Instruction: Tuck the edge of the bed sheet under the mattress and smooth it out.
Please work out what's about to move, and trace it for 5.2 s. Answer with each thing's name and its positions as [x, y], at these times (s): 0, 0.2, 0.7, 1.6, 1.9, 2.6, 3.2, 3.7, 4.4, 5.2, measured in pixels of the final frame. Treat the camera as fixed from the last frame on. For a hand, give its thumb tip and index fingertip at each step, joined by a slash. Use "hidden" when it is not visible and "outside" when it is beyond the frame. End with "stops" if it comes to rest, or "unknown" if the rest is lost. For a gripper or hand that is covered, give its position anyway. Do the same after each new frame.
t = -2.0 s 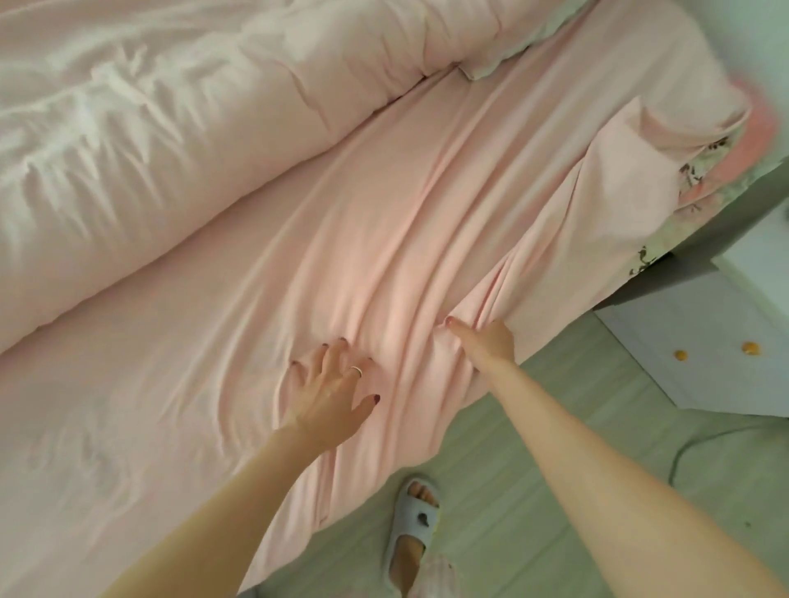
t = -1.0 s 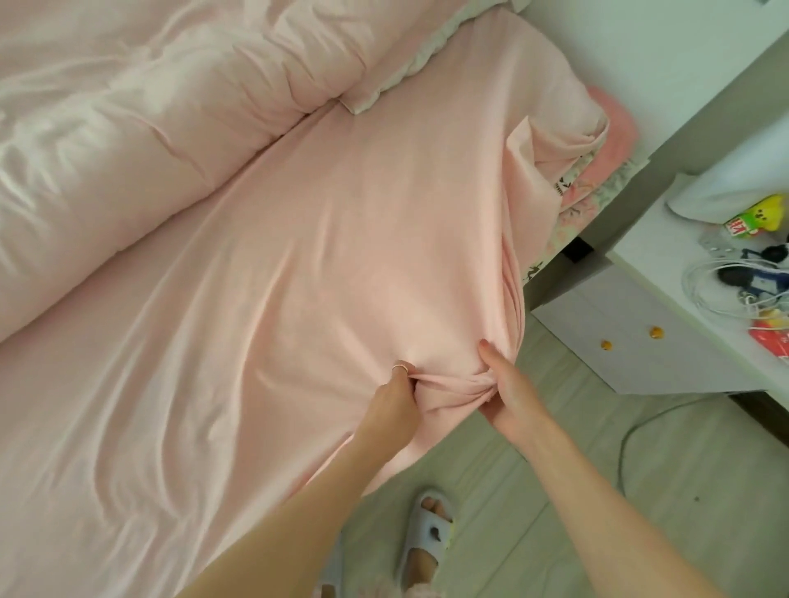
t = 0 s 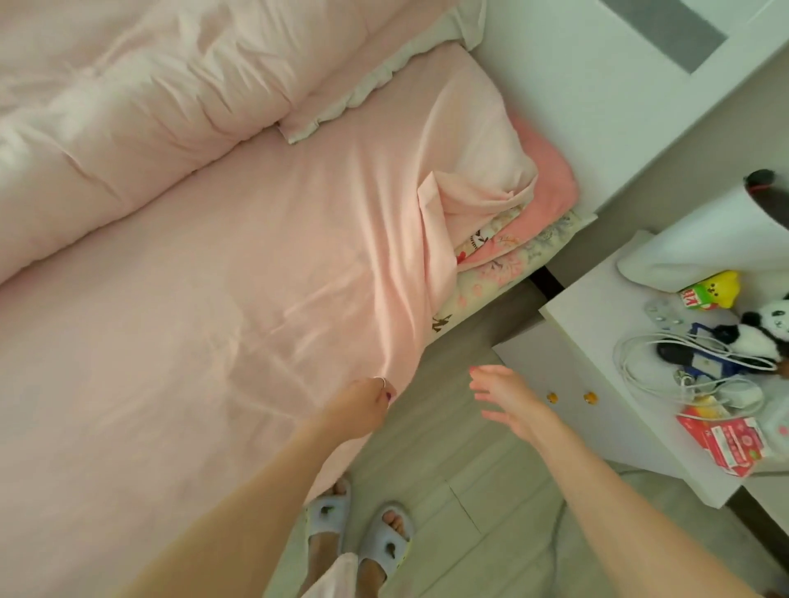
pink bed sheet: [234, 321] [247, 291] [323, 204] [380, 183] [372, 197] [374, 185] [390, 165] [400, 147] stops
left hand: [379, 388]/[394, 397] [395, 303]/[410, 296] [448, 202]/[452, 192] [538, 199]/[540, 209] [539, 207]/[515, 211] [507, 139]/[502, 153] [530, 112]/[524, 124] [528, 104]/[528, 111] [526, 105]/[527, 110] [526, 98]/[524, 106]
right hand: [467, 366]/[470, 367] [496, 299]/[492, 306] [534, 161]/[535, 172] [546, 121]/[542, 153] [543, 156]/[543, 166] [556, 123]/[536, 136] [583, 210]/[576, 218] [553, 209]/[537, 214] [573, 189]/[557, 204] [576, 217]/[593, 231]

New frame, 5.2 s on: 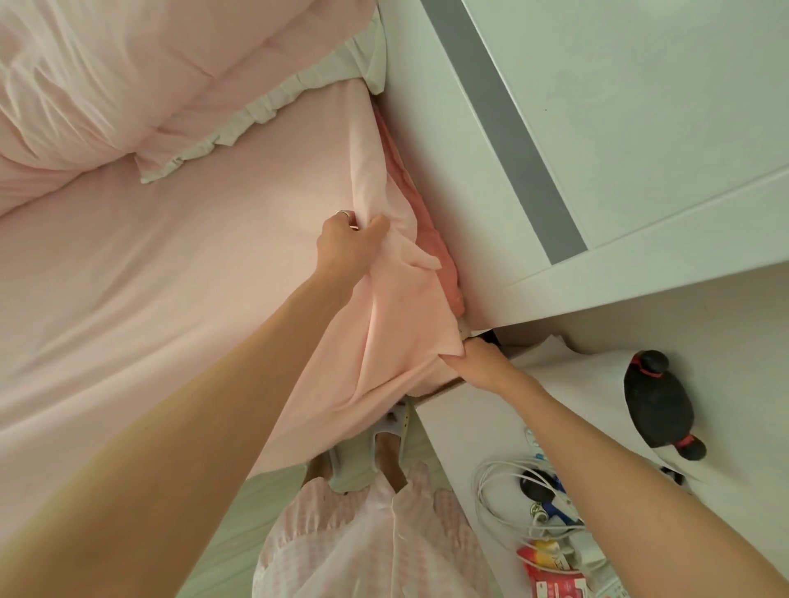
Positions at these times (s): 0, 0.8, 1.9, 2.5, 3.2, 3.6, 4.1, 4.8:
pink bed sheet: [191, 277] [177, 280] [195, 281] [207, 281] [232, 275] [229, 275] [228, 276] [216, 275]
left hand: [379, 218]/[378, 226] [387, 279]/[399, 249] [356, 330]/[357, 320] [346, 339]/[353, 322] [344, 377]/[357, 360] [342, 370]/[353, 361] [343, 370]/[355, 361] [303, 339]/[315, 302]
right hand: [438, 352]/[452, 373] [382, 208]/[389, 235] [400, 256]/[419, 249] [448, 291]/[453, 321] [440, 346]/[451, 359] [483, 341]/[480, 353] [452, 364]/[465, 377] [421, 300]/[424, 315]

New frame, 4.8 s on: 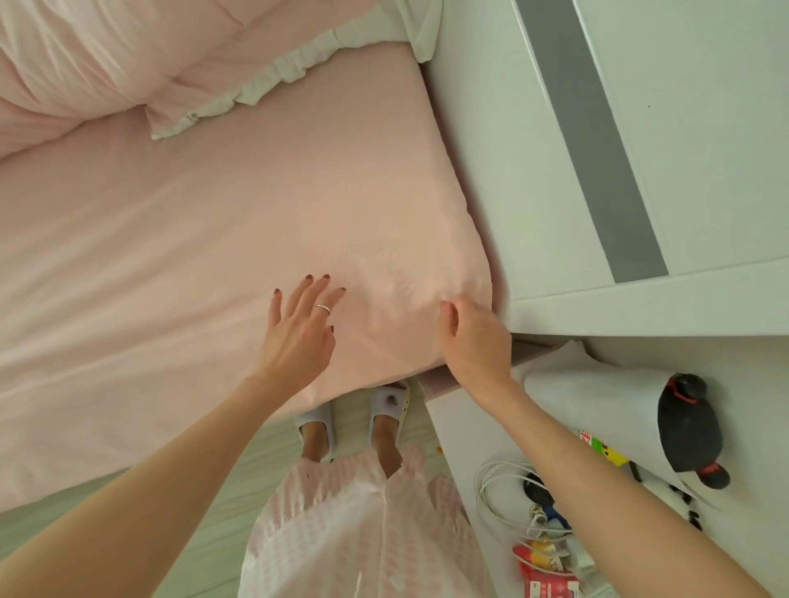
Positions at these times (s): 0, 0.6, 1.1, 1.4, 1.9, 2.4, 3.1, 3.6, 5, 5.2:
pink bed sheet: [234, 253] [228, 272] [225, 276] [241, 270] [230, 272] [231, 271] [225, 269] [229, 263] [228, 265] [221, 266]
left hand: [321, 327]/[336, 289] [293, 363]/[291, 303] [251, 342]/[228, 289] [211, 440]/[194, 356] [179, 366]/[184, 367] [235, 436]/[223, 402] [213, 430]/[224, 419] [257, 448]/[265, 402] [345, 393]/[366, 350] [360, 410]/[376, 410]
right hand: [452, 298]/[452, 315] [409, 257]/[415, 219] [307, 266]/[306, 220] [270, 370]/[254, 309] [258, 340]/[261, 334] [298, 374]/[291, 341] [343, 355]/[322, 356] [356, 384]/[325, 365] [430, 319]/[416, 282] [464, 369]/[474, 368]

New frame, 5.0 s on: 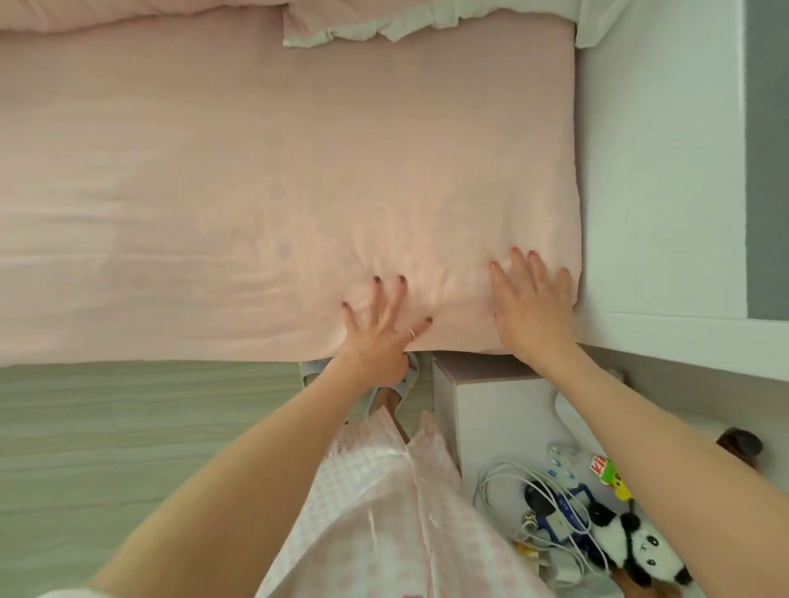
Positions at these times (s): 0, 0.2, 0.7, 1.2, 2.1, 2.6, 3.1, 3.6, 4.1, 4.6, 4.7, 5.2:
pink bed sheet: [290, 197] [284, 196] [314, 229] stops
pink duvet with white ruffle: [333, 12] [333, 12] [333, 12] [333, 12] outside outside outside outside outside outside outside [29, 5]
left hand: [397, 350]/[426, 315] [411, 370]/[421, 375] [287, 185]/[315, 164] outside outside outside [304, 175]/[343, 163] [260, 139]/[224, 0] [218, 218]/[205, 214] [144, 237]/[153, 207] [146, 257]/[176, 237] [269, 404]/[283, 387]
right hand: [502, 304]/[498, 264] [519, 362]/[524, 364] [436, 168]/[436, 185] outside outside outside outside [596, 205]/[594, 200] [358, 126]/outside [434, 265]/[410, 194] [466, 264]/[442, 217] [454, 370]/[462, 354]

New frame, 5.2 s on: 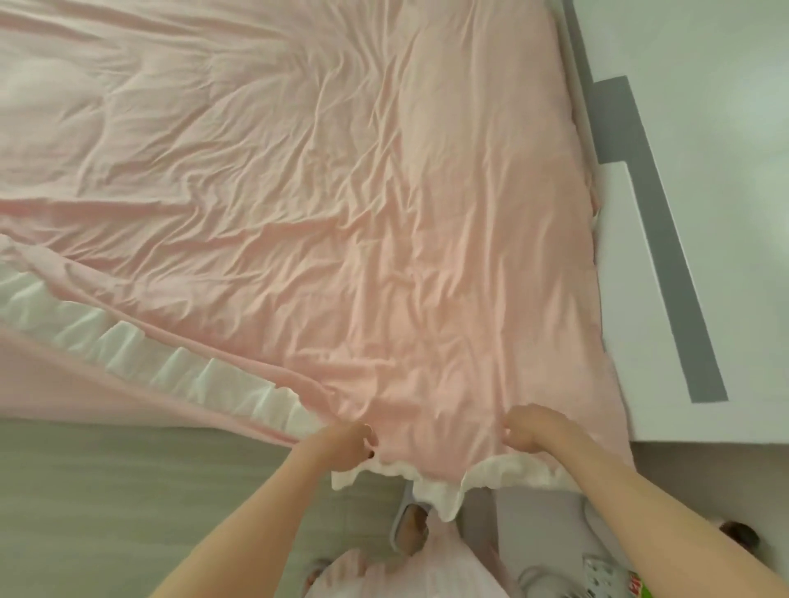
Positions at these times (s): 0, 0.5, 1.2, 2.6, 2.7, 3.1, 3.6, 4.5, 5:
pink duvet with white ruffle: [308, 216] [166, 211] [30, 138] outside outside outside outside outside outside
left hand: [364, 449]/[370, 442] [122, 478]/[150, 471] outside outside outside outside outside outside outside
right hand: [502, 433]/[505, 428] [255, 441]/[255, 436] [9, 317]/[34, 273] outside outside outside outside outside outside

